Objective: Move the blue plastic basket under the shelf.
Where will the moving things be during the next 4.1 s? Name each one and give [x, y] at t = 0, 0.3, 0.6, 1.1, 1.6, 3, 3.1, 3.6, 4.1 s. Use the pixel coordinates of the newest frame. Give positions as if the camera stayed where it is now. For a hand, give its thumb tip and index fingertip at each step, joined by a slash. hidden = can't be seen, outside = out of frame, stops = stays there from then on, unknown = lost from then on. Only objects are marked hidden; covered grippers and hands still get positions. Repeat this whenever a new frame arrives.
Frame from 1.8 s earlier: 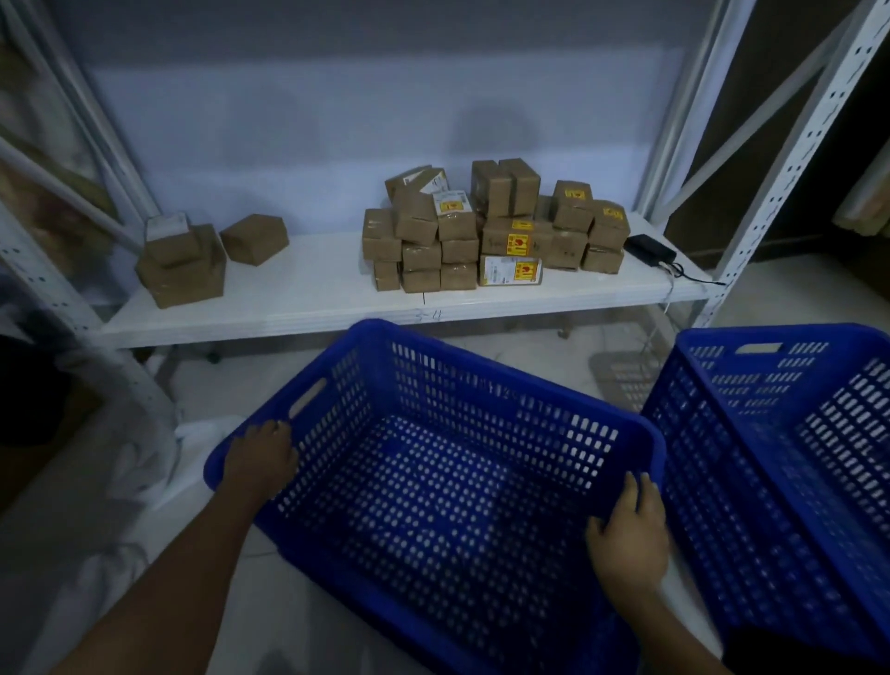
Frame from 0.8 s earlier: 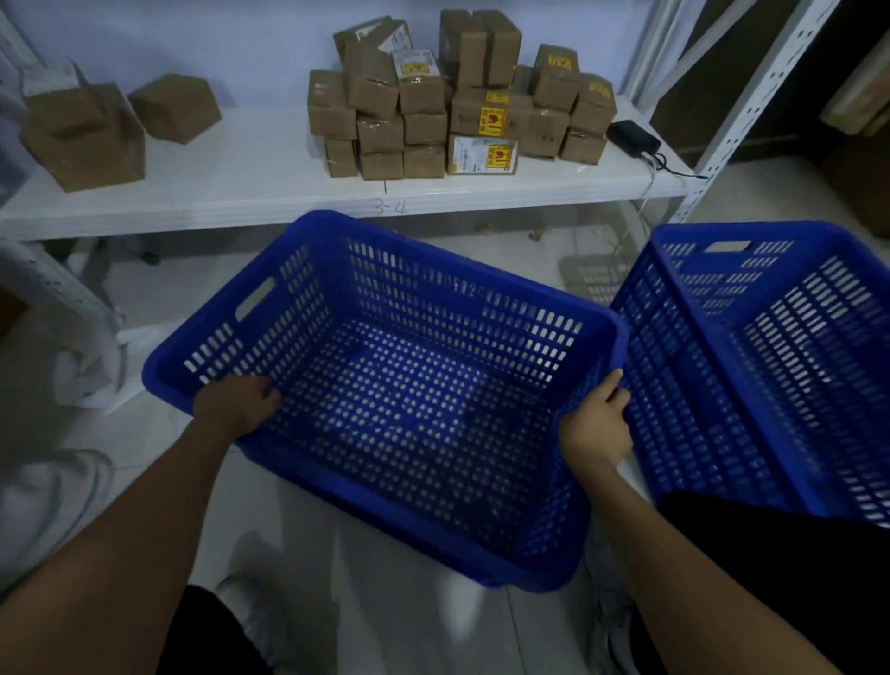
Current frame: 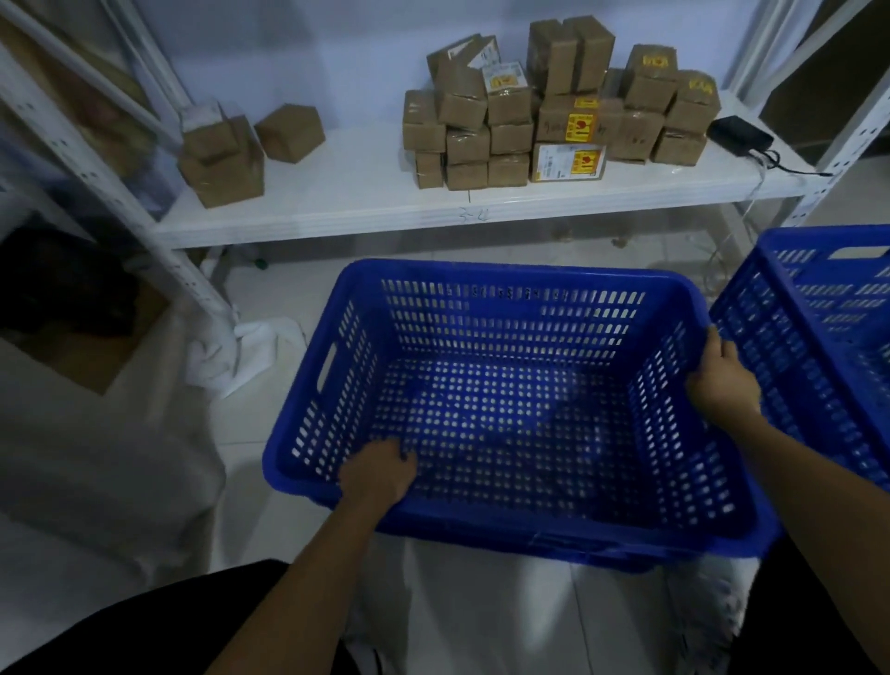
blue plastic basket: [508, 411] [512, 407] [500, 405] [492, 409] [483, 421] [494, 424] [493, 432] [494, 423] [485, 406]
left hand: [408, 447]/[396, 457] [317, 396]/[303, 379] [323, 391]/[310, 379] [301, 435]/[293, 413] [304, 450]/[290, 424] [518, 515]/[505, 516] [524, 529]/[512, 534] [521, 510]/[512, 513] [413, 474]/[390, 471]
right hand: [702, 369]/[719, 324] [707, 394]/[726, 348] [701, 427]/[723, 380] [698, 413]/[717, 366] [689, 434]/[721, 377] [513, 350]/[518, 285] [510, 343]/[515, 281] [530, 345]/[537, 306] [600, 452]/[613, 458]

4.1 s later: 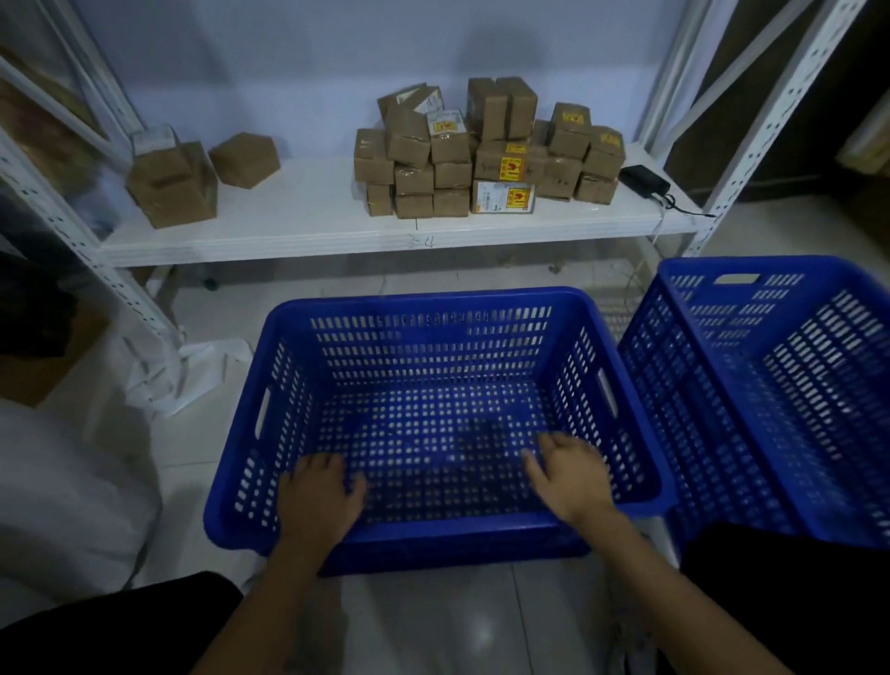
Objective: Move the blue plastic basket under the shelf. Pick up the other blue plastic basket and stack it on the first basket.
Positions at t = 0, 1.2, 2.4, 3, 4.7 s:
blue plastic basket: [779, 397] outside [872, 449] [883, 478] outside
left hand: [359, 473]/[337, 475] [510, 294]/[481, 280] [736, 341]/[718, 323] [693, 324]/[680, 307] [794, 70]/[755, 73]
right hand: [523, 442]/[538, 451] [755, 396]/[762, 375] outside outside outside

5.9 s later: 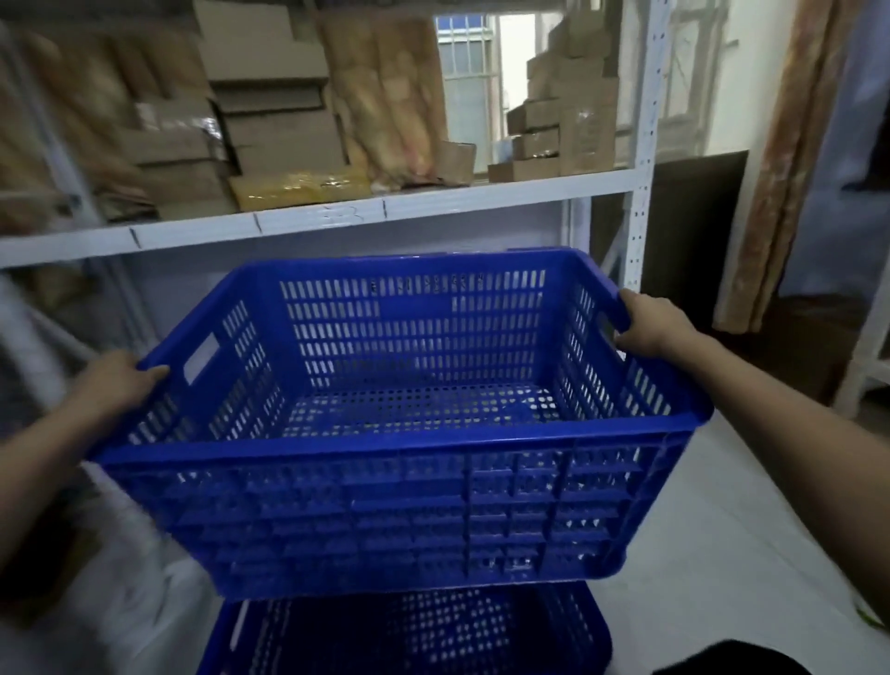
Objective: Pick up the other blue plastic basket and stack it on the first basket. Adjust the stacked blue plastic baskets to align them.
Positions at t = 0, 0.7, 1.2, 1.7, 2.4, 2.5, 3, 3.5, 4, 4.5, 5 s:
blue plastic basket: [410, 418] [389, 502] [387, 513] [386, 516] [381, 513] [382, 515] [388, 526] [387, 526] [385, 516] [379, 527] [377, 528]
right hand: [612, 336]/[613, 313] [564, 398]/[560, 365] [564, 412]/[559, 378] [568, 423]/[564, 393] [559, 414]/[557, 386] [559, 417]/[557, 387] [571, 420]/[564, 384] [568, 415]/[564, 387] [568, 412]/[565, 385] [558, 421]/[553, 393] [556, 424]/[556, 384]

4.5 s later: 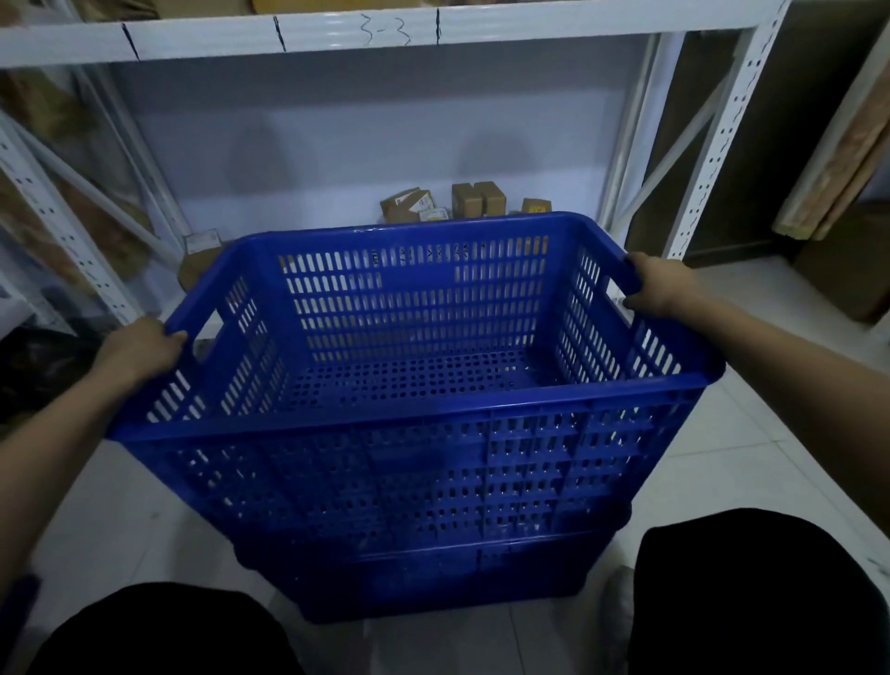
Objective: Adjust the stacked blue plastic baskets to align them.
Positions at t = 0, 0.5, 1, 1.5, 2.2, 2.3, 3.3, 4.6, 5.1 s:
left hand: [183, 333]/[161, 355] [188, 334]/[158, 344] [202, 316]/[207, 287] [168, 353]/[176, 337] [405, 341]/[383, 335] [420, 365]/[397, 358] [311, 304]/[291, 330] [387, 263]/[373, 229] [380, 264]/[371, 226]
right hand: [626, 301]/[623, 271] [623, 304]/[629, 261] [623, 304]/[620, 249] [639, 317]/[649, 295] [430, 339]/[444, 321] [415, 358]/[430, 357] [514, 318]/[520, 310] [434, 264]/[436, 220] [436, 265]/[436, 220]

